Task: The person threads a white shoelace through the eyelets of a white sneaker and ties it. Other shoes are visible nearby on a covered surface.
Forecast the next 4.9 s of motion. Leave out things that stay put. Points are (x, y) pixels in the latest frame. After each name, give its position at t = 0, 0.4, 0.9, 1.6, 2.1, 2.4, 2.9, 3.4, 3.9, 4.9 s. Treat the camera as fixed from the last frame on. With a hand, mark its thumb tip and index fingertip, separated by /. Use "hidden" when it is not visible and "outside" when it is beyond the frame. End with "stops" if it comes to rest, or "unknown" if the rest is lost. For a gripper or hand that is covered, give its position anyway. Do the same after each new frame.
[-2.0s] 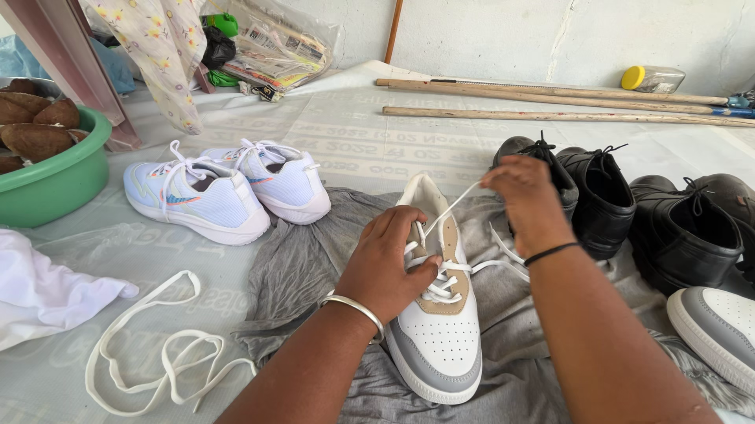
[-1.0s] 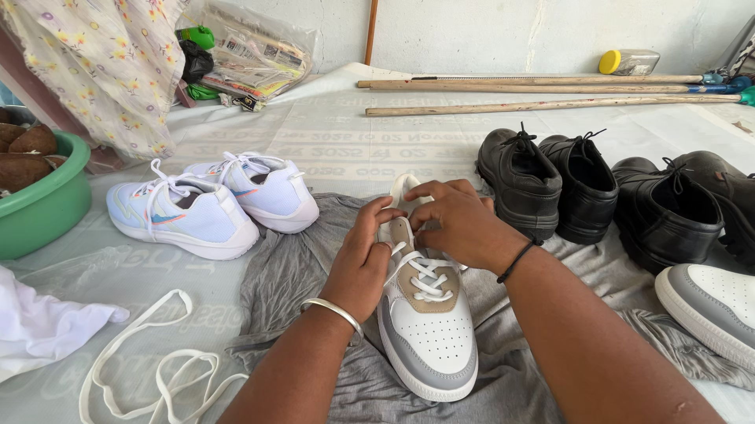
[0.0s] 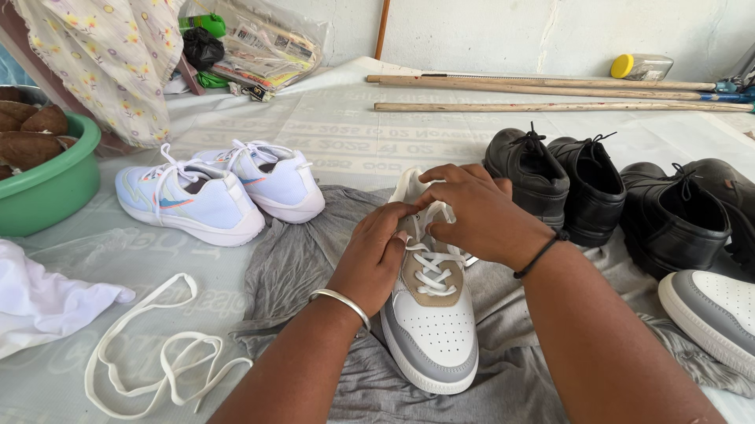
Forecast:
white shoelace: (432, 259) (426, 266) (429, 263) (435, 257) (434, 260) (439, 256) (441, 257) (438, 244) (495, 200) (440, 229)
left hand: (402, 236)/(412, 209) (400, 234)/(406, 203) (407, 233)/(414, 205) (409, 237)/(413, 210) (431, 268)/(416, 206) (431, 272)/(419, 207) (423, 260)/(421, 210) (422, 249)/(429, 230) (433, 224)/(430, 206) (336, 142)/(337, 130)
right hand: (436, 237)/(421, 210) (425, 245)/(418, 223) (425, 230)/(415, 222) (456, 193)/(447, 181) (425, 241)/(424, 235) (433, 226)/(434, 223) (454, 225)/(454, 224) (461, 214)/(455, 215) (675, 79)/(643, 78) (674, 88)/(639, 89)

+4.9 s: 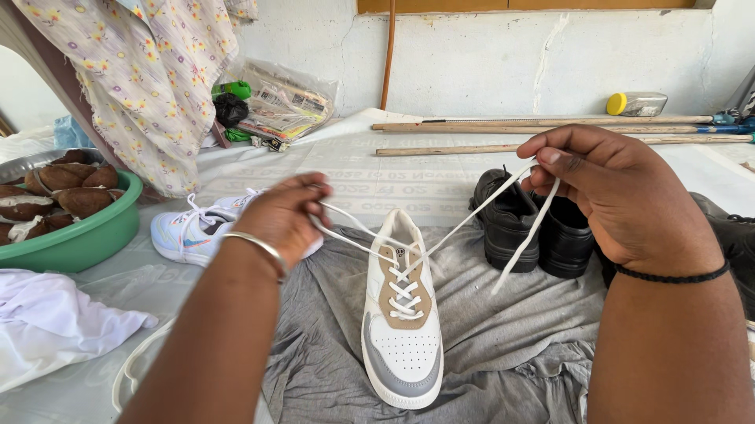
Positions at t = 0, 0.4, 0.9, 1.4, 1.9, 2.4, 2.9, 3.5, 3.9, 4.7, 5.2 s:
white shoelace: (413, 261) (406, 271) (413, 282) (420, 293) (408, 280) (414, 285) (421, 291) (419, 288) (417, 287) (414, 284) (411, 285)
left hand: (313, 192)/(315, 182) (237, 235)/(248, 231) (395, 264)/(400, 257) (396, 262)/(402, 256) (393, 264)/(400, 256) (389, 267)/(402, 261) (393, 266)/(402, 261) (405, 279)/(407, 268) (406, 279)/(407, 269) (406, 278)/(404, 270) (401, 280)/(400, 274)
right hand: (551, 149)/(530, 149) (616, 127)/(596, 124) unknown

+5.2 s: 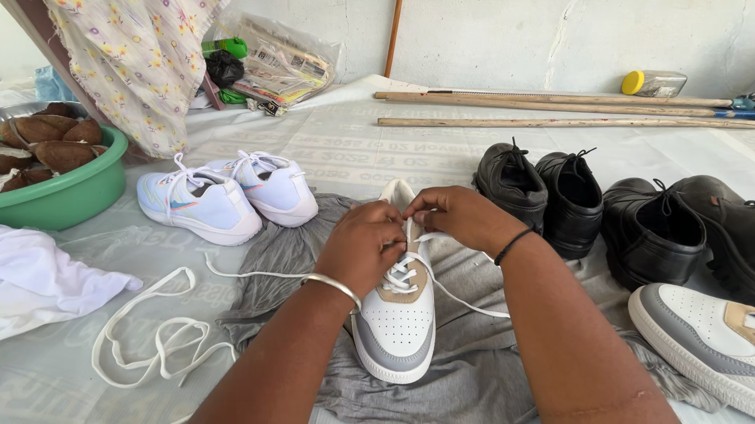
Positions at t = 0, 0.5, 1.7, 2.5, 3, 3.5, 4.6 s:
white shoelace: (410, 256) (412, 256) (424, 250) (429, 254) (432, 257) (431, 256) (414, 255)
right hand: (419, 222)/(411, 219) (413, 230)/(416, 233) (383, 163)/(383, 168) (389, 162)/(398, 169) (405, 222)/(417, 216) (398, 203)/(408, 204) (417, 216)/(406, 209)

